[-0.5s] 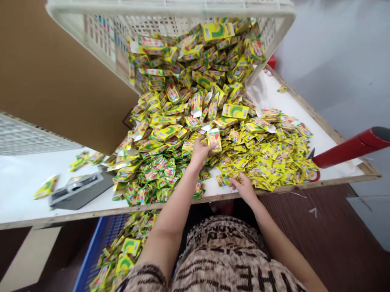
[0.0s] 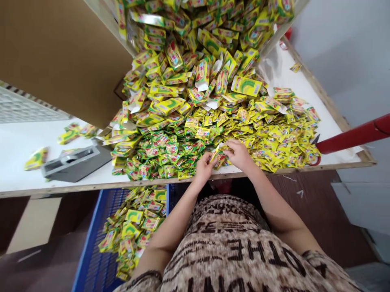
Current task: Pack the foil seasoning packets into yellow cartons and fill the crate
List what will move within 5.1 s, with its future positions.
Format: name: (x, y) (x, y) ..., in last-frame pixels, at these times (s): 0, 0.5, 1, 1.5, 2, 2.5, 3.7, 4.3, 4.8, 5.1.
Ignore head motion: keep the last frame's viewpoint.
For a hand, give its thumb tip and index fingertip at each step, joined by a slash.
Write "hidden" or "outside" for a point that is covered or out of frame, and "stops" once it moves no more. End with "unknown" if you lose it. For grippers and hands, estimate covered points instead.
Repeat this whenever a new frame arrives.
yellow carton: (218, 157) (215, 159) (213, 164) (215, 163) (216, 161) (214, 164) hidden hidden hidden hidden
bunch of foil seasoning packets: hidden hidden hidden hidden hidden hidden (213, 159) (221, 158) (230, 158) (231, 160)
left hand: (218, 160)/(216, 158) (220, 165)/(218, 159) (207, 165)/(215, 157) (213, 159)/(216, 155) (213, 153)/(214, 150) (217, 161)/(216, 159) (213, 163)/(211, 161) (223, 162)/(218, 159) (230, 147)/(229, 148) (226, 103)/(231, 93)
right hand: (224, 149)/(222, 147) (213, 163)/(214, 163) (218, 159)/(218, 161) (220, 158)/(221, 157) (216, 153)/(216, 152) (218, 158)/(217, 159) (216, 165)/(214, 153) (221, 166)/(222, 158) (227, 161)/(232, 162) (230, 162)/(233, 164)

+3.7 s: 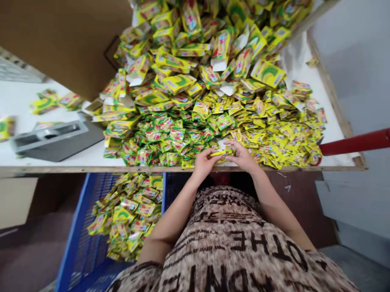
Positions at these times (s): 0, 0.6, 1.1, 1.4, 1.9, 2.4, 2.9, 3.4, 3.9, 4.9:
yellow carton: hidden hidden hidden (246, 62) (220, 141) (212, 133) (215, 135) (228, 156) stops
yellow carton: hidden hidden hidden hidden (227, 152) (221, 149) (255, 142) stops
bunch of foil seasoning packets: (222, 152) (231, 151) (240, 153) (240, 154) (248, 149) (242, 152) (253, 148) (233, 144) hidden hidden
left hand: (223, 156)/(220, 153) (233, 156)/(228, 152) (242, 141)/(240, 142) (245, 92)/(252, 81) (219, 147)/(219, 144) (219, 133)/(212, 128) (215, 133)/(208, 127) (230, 157)/(227, 144) (232, 156)/(229, 152) (227, 153)/(230, 153)
right hand: (225, 158)/(223, 146) (229, 159)/(230, 151) (237, 156)/(240, 156) (238, 157)/(241, 159) (247, 153)/(243, 151) (241, 154)/(241, 149) (252, 151)/(251, 147) (234, 147)/(229, 143) (234, 153)/(227, 151) (233, 154)/(231, 150)

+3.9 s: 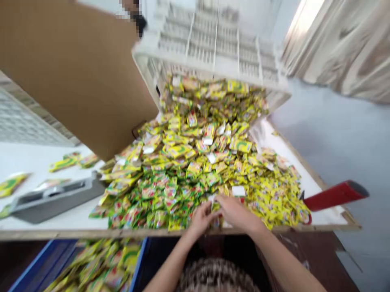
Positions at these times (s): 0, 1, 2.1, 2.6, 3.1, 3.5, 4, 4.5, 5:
yellow carton: (215, 211) (216, 211) (218, 211) (180, 249) hidden hidden hidden hidden hidden
bunch of foil seasoning packets: hidden hidden hidden hidden (207, 203) (194, 208) (210, 205) (228, 210) (260, 204)
left hand: (220, 210)/(218, 205) (215, 207)/(219, 206) (219, 209)/(219, 203) (186, 241)/(188, 232) (104, 254)/(106, 253) (189, 212)/(191, 206) (206, 205)/(209, 207) (228, 213)/(229, 208) (237, 197)/(233, 194)
right hand: (222, 206)/(216, 203) (222, 208)/(221, 202) (221, 204)/(220, 204) (223, 190)/(226, 181) (203, 205)/(206, 199) (191, 209)/(201, 209) (210, 207)/(213, 205) (230, 211)/(228, 209) (257, 200)/(257, 198)

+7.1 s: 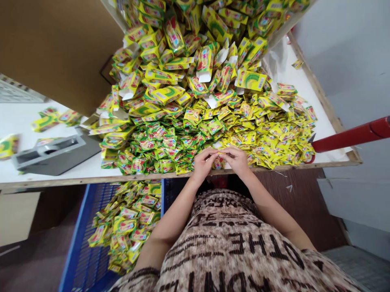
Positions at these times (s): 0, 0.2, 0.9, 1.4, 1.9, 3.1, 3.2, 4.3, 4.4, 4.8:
yellow carton: hidden hidden hidden hidden hidden hidden hidden (220, 154) (224, 156) (228, 161)
bunch of foil seasoning packets: hidden hidden hidden (217, 151) (247, 146) (218, 154) (219, 157) (228, 140) (229, 147) (224, 152)
right hand: (220, 154)/(220, 154) (223, 160)/(218, 158) (249, 140)/(246, 139) (218, 148)/(216, 149) (241, 145)/(245, 142) (221, 158)/(224, 154) (219, 160)/(221, 155) (227, 143)/(225, 138) (227, 147)/(223, 145) (225, 151)/(222, 151)

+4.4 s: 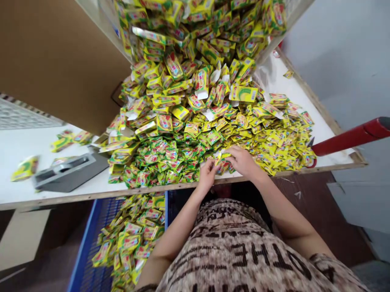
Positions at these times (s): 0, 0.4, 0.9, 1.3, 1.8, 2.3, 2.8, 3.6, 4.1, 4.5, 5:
yellow carton: (222, 164) (227, 168) (214, 168) (216, 167) (216, 168) (205, 169) hidden hidden hidden hidden hidden
yellow carton: (164, 123) (164, 123) (164, 123) (164, 123) (164, 123) (164, 123) (164, 123) (164, 123) (164, 123) (164, 123) (202, 149)
bunch of foil seasoning packets: hidden hidden hidden hidden hidden hidden (229, 165) (225, 164) (226, 164) (227, 166) (231, 150)
left hand: (219, 164)/(218, 163) (225, 166)/(224, 165) (217, 169)/(219, 165) (217, 168)/(218, 163) (215, 162)/(216, 159) (202, 166)/(200, 160) (147, 230)/(138, 238) (222, 164)/(221, 162) (227, 163)/(224, 163) (186, 134)/(184, 134) (197, 154)/(194, 150)
right hand: (224, 155)/(220, 153) (223, 159)/(220, 159) (217, 170)/(216, 169) (218, 166)/(217, 164) (217, 162)/(216, 160) (236, 152)/(231, 151) (227, 168)/(230, 165) (226, 163)/(227, 162) (224, 163)/(230, 165) (223, 167)/(224, 166) (228, 153)/(228, 150)

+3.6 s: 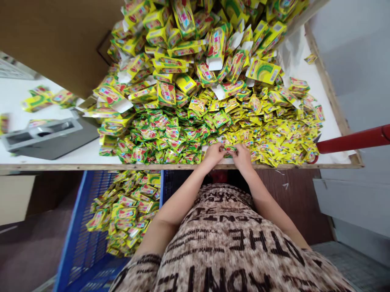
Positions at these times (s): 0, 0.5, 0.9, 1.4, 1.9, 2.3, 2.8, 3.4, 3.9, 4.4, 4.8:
yellow carton: (166, 93) (166, 93) (166, 93) (209, 133) (225, 153) (222, 154) (224, 156) stops
bunch of foil seasoning packets: (229, 152) (231, 152) (232, 154) (242, 138) (235, 147) hidden hidden hidden hidden hidden hidden
left hand: (226, 152)/(225, 149) (233, 151)/(229, 151) (195, 112)/(193, 112) (203, 137)/(201, 133) (231, 156)/(228, 152) (230, 159)/(228, 153) (225, 154)/(229, 151) (223, 149)/(224, 144) (226, 154)/(227, 148) (226, 152)/(227, 145) (228, 155)/(229, 150)
right hand: (231, 151)/(232, 150) (229, 151)/(234, 154) (228, 155)/(229, 154) (238, 141)/(238, 138) (238, 151)/(234, 152) (225, 155)/(223, 158) (228, 156)/(226, 157) (229, 147)/(226, 146) (228, 148)/(227, 149) (229, 146)/(227, 148) (233, 154)/(227, 151)

